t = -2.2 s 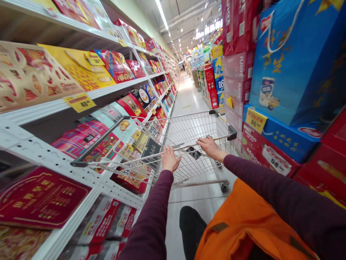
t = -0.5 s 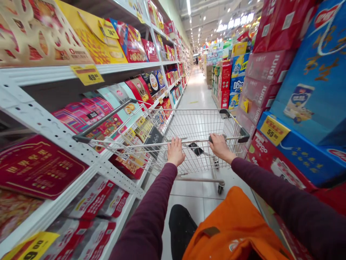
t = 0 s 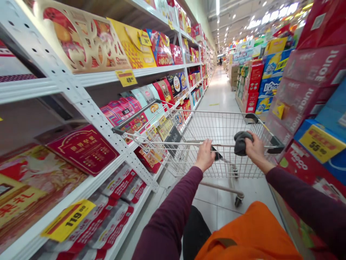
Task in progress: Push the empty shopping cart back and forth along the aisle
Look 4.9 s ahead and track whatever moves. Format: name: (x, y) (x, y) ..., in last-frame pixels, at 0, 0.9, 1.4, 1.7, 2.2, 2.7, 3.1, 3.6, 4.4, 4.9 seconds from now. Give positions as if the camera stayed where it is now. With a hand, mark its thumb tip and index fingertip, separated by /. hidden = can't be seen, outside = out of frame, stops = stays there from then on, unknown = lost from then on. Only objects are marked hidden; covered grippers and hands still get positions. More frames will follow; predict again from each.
dark grey cleaning cloth: (242, 142) (163, 143) (173, 142) (203, 146) (194, 150) (210, 169) (189, 173) (164, 160) (176, 165) (181, 162)
left hand: (213, 151)/(212, 140) (166, 146)/(163, 141) (176, 148)/(177, 140) (204, 152)/(209, 146) (195, 151)/(191, 146) (209, 167)/(205, 164) (186, 173)/(186, 172) (169, 181)/(169, 179) (178, 175)/(176, 167) (182, 176)/(180, 168)
right hand: (244, 140)/(243, 134) (227, 145)/(226, 140) (229, 151)/(225, 143) (229, 153)/(226, 143) (225, 156)/(221, 145) (211, 167)/(210, 162) (190, 175)/(184, 168) (170, 164)/(166, 167) (180, 166)/(177, 169) (186, 165)/(180, 165)

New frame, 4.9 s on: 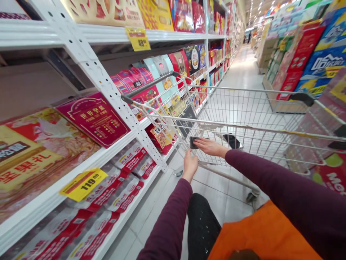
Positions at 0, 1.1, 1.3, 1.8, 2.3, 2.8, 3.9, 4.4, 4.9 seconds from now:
metal wire shopping cart: (224, 130) (223, 129) (221, 129) (219, 128) (218, 128) (213, 128) stops
dark grey cleaning cloth: (194, 142) (202, 123) (202, 133) (208, 129) (222, 129) (229, 136) (255, 146) (278, 149) (299, 139)
left hand: (195, 158)/(193, 149) (196, 142)/(199, 141) (198, 148)/(197, 146) (204, 148)/(199, 141) (215, 151)/(211, 142) (225, 153)/(220, 144) (244, 156)/(240, 145) (247, 156)/(242, 145) (257, 155)/(251, 144)
right hand: (201, 146)/(193, 146) (209, 135)/(199, 132) (209, 143)/(201, 142) (217, 138)/(207, 135) (233, 138)/(221, 134) (241, 148)/(229, 144) (268, 158)/(255, 153) (293, 161)/(279, 154) (320, 151)/(303, 145)

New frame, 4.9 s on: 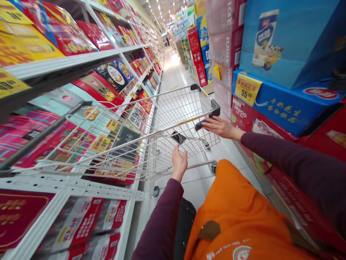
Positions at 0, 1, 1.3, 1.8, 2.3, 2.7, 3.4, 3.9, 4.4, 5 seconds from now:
metal wire shopping cart: (159, 137) (156, 139) (154, 140) (153, 144) (151, 145) (152, 146) (151, 147) (151, 146) (155, 145) (155, 144)
dark grey cleaning cloth: (199, 126) (175, 137) (178, 144) (160, 149) hidden hidden hidden hidden hidden hidden
left hand: (183, 151)/(179, 144) (176, 155)/(171, 148) (169, 162)/(164, 154) (157, 167)/(150, 159) (151, 172)/(143, 162) (144, 177)/(136, 168) (139, 182)/(131, 172) (135, 186)/(126, 178) (130, 188)/(122, 180) (122, 190)/(112, 182)
right hand: (212, 128)/(202, 129) (184, 139)/(174, 141) (186, 150)/(178, 153) (168, 154)/(160, 158) (152, 156)/(142, 162) (147, 160)/(138, 166) (133, 162)/(120, 168) (127, 166)/(115, 171) (130, 173)/(124, 177) (120, 175)/(113, 180)

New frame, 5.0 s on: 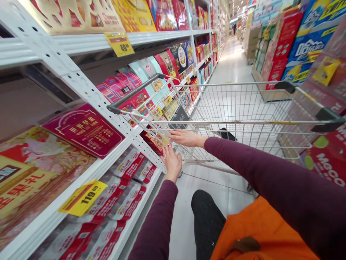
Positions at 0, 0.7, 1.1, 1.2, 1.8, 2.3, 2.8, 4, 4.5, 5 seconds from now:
metal wire shopping cart: (219, 128) (216, 125) (219, 121) (219, 119) (223, 117) (230, 115) (228, 116) (250, 91) (248, 93) (251, 89)
dark grey cleaning cloth: hidden (194, 121) (269, 118) (270, 115) (231, 113) (191, 117) (205, 115) (211, 87) (269, 65) (260, 61)
left hand: (178, 155)/(171, 145) (185, 128)/(184, 118) (191, 120)/(191, 120) (194, 119)/(194, 120) (205, 124)/(204, 111) (165, 127)/(165, 113) (135, 126)/(130, 112) (199, 116)/(203, 84) (206, 92)/(208, 73) (237, 89)/(245, 63)
right hand: (178, 142)/(172, 143) (202, 127)/(192, 123) (281, 123)/(267, 114) (286, 120)/(272, 111) (240, 114)/(229, 107) (199, 121)/(189, 111) (214, 117)/(204, 114) (217, 100)/(210, 79) (276, 75)/(272, 51) (276, 67)/(257, 59)

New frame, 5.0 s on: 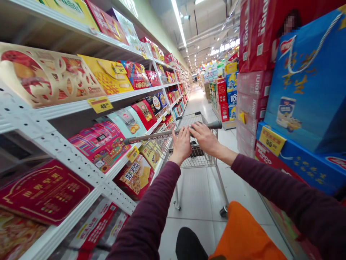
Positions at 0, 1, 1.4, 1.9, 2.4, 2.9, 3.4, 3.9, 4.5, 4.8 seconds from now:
dark grey cleaning cloth: (192, 129) (179, 130) (214, 118) (218, 118) (169, 135) (162, 134) (221, 115) (216, 118) (203, 123) (213, 120)
left hand: (185, 143)/(186, 128) (175, 145)/(173, 129) (164, 146)/(159, 134) (157, 148)/(152, 136) (158, 149)/(154, 137) (157, 150)/(151, 137) (159, 148)/(155, 136) (165, 147)/(165, 135) (162, 147)/(160, 136) (171, 149)/(168, 138)
right hand: (199, 133)/(190, 128) (188, 134)/(179, 129) (215, 122)/(210, 113) (218, 123)/(212, 115) (179, 140)/(170, 138) (168, 141)/(161, 137) (219, 123)/(215, 113) (220, 124)/(212, 116) (207, 129)/(198, 123) (217, 126)/(209, 118)

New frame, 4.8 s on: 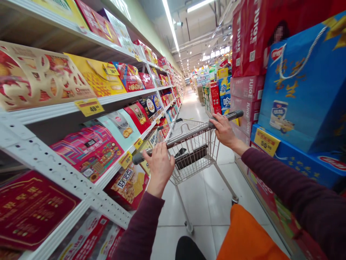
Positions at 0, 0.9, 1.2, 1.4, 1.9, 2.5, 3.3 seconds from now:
metal wire shopping cart: (188, 148) (184, 148) (182, 151) (183, 150) (180, 149) (182, 150) (193, 146)
dark grey cleaning cloth: (212, 123) (200, 134) (211, 127) (202, 126) (191, 138) (194, 140) (220, 137)
left hand: (170, 154)/(167, 142) (196, 162)/(190, 137) unknown
right hand: (216, 129)/(208, 121) (207, 134)/(194, 132) (215, 127)/(203, 125) (205, 130)/(195, 126) (194, 140)/(190, 139) (197, 150)/(190, 149) (228, 144)/(219, 143)

